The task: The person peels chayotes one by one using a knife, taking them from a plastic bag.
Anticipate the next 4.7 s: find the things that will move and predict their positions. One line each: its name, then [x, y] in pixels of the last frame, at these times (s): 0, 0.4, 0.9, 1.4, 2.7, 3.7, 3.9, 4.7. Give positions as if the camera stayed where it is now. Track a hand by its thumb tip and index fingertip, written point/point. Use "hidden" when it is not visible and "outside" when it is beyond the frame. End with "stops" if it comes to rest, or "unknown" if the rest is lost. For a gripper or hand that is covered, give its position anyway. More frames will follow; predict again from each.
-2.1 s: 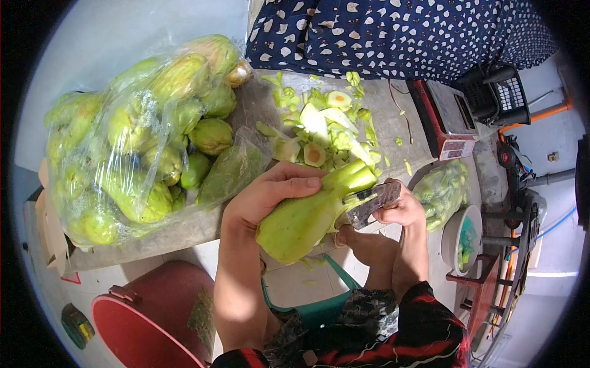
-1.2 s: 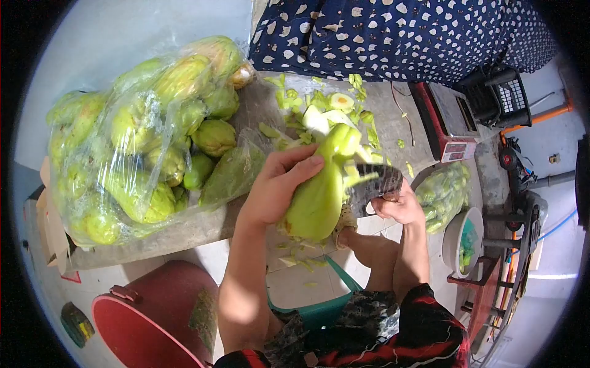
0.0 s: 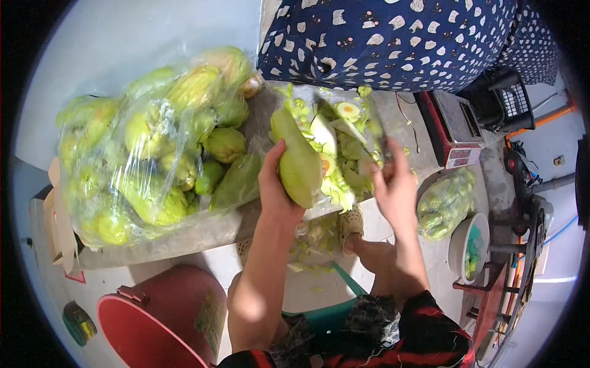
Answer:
pale green chayote: [298, 161] [287, 160] [285, 159] [280, 159] [300, 150] [306, 153] [305, 152] [299, 154]
cleaver knife with striped blade: [360, 147] [334, 150] [334, 159] [334, 159] [316, 206] [323, 203] [328, 187] [331, 187]
left hand: [277, 144]/[299, 137] [267, 142]/[286, 137] [267, 140]/[287, 136] [259, 141]/[279, 137] [280, 141]/[301, 137] [294, 146]/[300, 132] [295, 147]/[301, 133] [288, 144]/[297, 127]
right hand: [376, 168]/[390, 145] [346, 164]/[352, 145] [435, 168]/[446, 146] [526, 158]/[545, 139] [343, 212]/[348, 206] [350, 209]/[353, 202] [353, 202]/[355, 196] [345, 197]/[355, 189]

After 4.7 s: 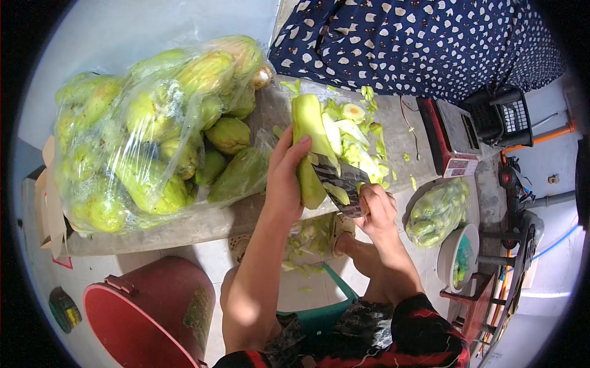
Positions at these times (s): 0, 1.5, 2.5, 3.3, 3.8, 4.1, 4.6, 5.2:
pale green chayote: [311, 150] [325, 166] [332, 171] [320, 160] [320, 150] [316, 155] [320, 152] [322, 169]
cleaver knife with striped blade: [341, 186] [351, 170] [356, 162] [370, 130] [337, 196] [344, 177] [343, 190] [348, 167]
left hand: [302, 138]/[310, 122] [318, 146]/[331, 135] [329, 152]/[340, 140] [307, 140]/[330, 135] [307, 142]/[323, 131] [297, 143]/[320, 138] [308, 144]/[323, 133] [303, 149]/[325, 139]
right hand: [351, 197]/[361, 190] [364, 190]/[368, 181] [366, 181]/[372, 178] [371, 160]/[377, 160] [359, 197]/[364, 195] [359, 188]/[365, 187] [361, 194]/[365, 191] [361, 180]/[367, 177]

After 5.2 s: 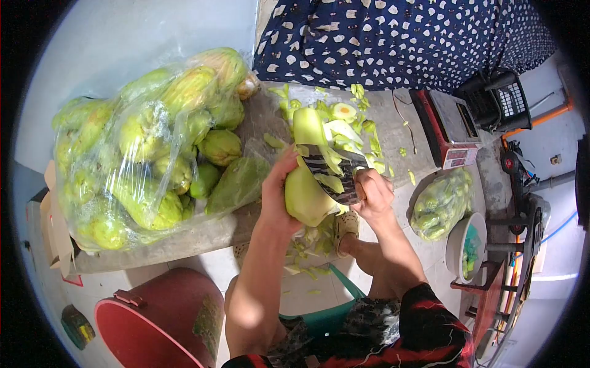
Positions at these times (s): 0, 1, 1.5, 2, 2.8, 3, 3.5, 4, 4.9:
pale green chayote: [308, 175] [307, 164] [311, 178] [316, 178] [298, 159] [302, 161] [302, 170] [308, 167] [320, 175]
cleaver knife with striped blade: [334, 171] [334, 186] [333, 171] [356, 143] [328, 198] [327, 213] [335, 178] [335, 185] [356, 136]
left hand: [287, 156]/[309, 145] [287, 154]/[310, 139] [295, 158]/[315, 146] [292, 156]/[321, 150] [284, 153]/[294, 135] [289, 156]/[303, 133] [290, 164]/[307, 137] [291, 170]/[310, 141] [305, 165]/[326, 147]
right hand: [351, 181]/[357, 178] [355, 186]/[360, 188] [352, 179]/[356, 179] [360, 160]/[365, 160] [350, 192]/[360, 197] [352, 198]/[363, 206] [357, 184]/[364, 188] [357, 187]/[361, 189] [362, 159]/[370, 162]

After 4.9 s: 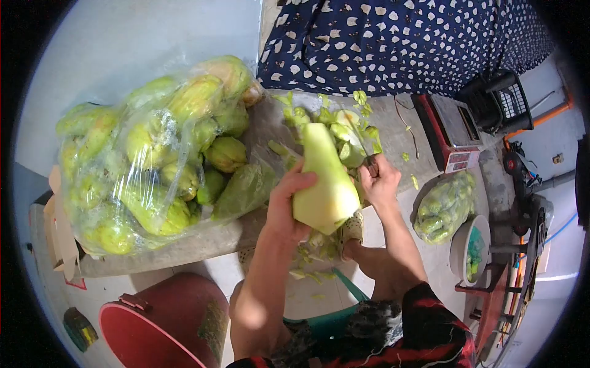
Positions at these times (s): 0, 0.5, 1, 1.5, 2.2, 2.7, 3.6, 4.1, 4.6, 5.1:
pale green chayote: [324, 181] [305, 168] [310, 169] [306, 167] [307, 176] [312, 175] [322, 182] [330, 186] [341, 188] [340, 193]
cleaver knife with striped blade: [360, 143] [335, 223] [330, 226] [341, 218] [341, 187] [347, 186] [350, 184] [349, 171] [368, 155] [354, 163]
left hand: [311, 172]/[330, 154] [283, 160]/[304, 149] [289, 159]/[314, 148] [284, 160]/[310, 143] [286, 168]/[312, 142] [299, 167]/[315, 143] [307, 177]/[323, 148] [317, 175]/[328, 152] [328, 183]/[342, 159] [329, 184]/[341, 158]
right hand: [366, 165]/[373, 168] [358, 198]/[371, 208] [357, 203]/[366, 211] [361, 200]/[371, 207] [358, 194]/[365, 191] [359, 195]/[369, 192] [361, 191]/[368, 188] [361, 180]/[366, 181] [369, 174]/[379, 178] [362, 177]/[367, 177]

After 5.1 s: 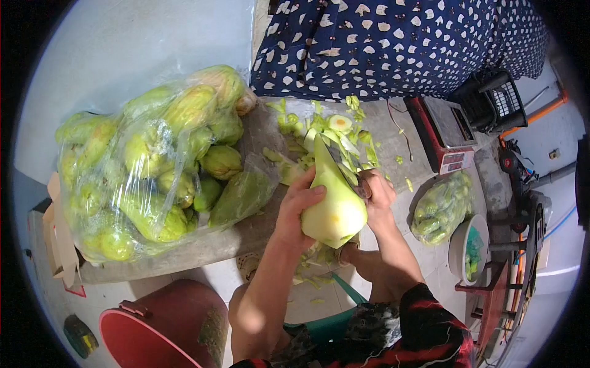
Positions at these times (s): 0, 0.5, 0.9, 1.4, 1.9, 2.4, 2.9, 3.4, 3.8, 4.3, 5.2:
pale green chayote: [332, 198] [315, 181] [296, 173] [296, 176] [295, 176] [311, 183] [306, 178] [308, 183] [303, 178] [298, 175] [304, 178]
cleaver knife with striped blade: [346, 168] [370, 146] [329, 216] [334, 194] [336, 194] [341, 190] [341, 210] [341, 194] [343, 205] [342, 200] [338, 178]
left hand: [321, 190]/[332, 164] [287, 169]/[311, 153] [269, 162]/[296, 156] [272, 164]/[298, 156] [282, 169]/[297, 155] [302, 180]/[308, 156] [301, 179]/[309, 156] [303, 185]/[311, 157] [300, 183]/[310, 155] [295, 180]/[305, 152] [293, 176]/[304, 151]
right hand: [355, 182]/[360, 182] [363, 170]/[370, 176] [349, 199]/[361, 208] [351, 193]/[356, 199] [351, 195]/[358, 195] [356, 194]/[362, 196] [358, 204]/[369, 208] [361, 197]/[365, 197] [362, 204]/[367, 205] [358, 202]/[366, 202] [354, 193]/[361, 195]

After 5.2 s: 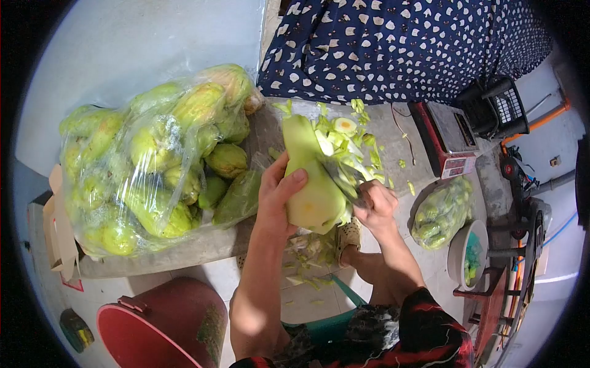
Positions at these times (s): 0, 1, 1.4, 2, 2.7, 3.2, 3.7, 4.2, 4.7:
pale green chayote: [312, 178] [333, 188] [304, 175] [307, 178] [305, 173] [305, 174] [309, 178] [322, 182] [328, 185]
cleaver knife with striped blade: [343, 178] [348, 158] [372, 143] [319, 236] [331, 222] [340, 206] [341, 188] [342, 185] [344, 151]
left hand: [302, 175]/[312, 150] [320, 183]/[333, 161] [274, 159]/[304, 148] [291, 162]/[307, 158] [287, 161]/[303, 157] [292, 164]/[299, 148] [300, 167]/[303, 142] [314, 173]/[319, 151] [312, 172]/[329, 162]
right hand: [358, 194]/[365, 196] [355, 182]/[365, 185] [365, 171]/[373, 177] [348, 216]/[357, 229] [354, 212]/[363, 217] [352, 210]/[359, 209] [352, 207]/[361, 205] [354, 199]/[365, 204] [355, 184]/[363, 185]

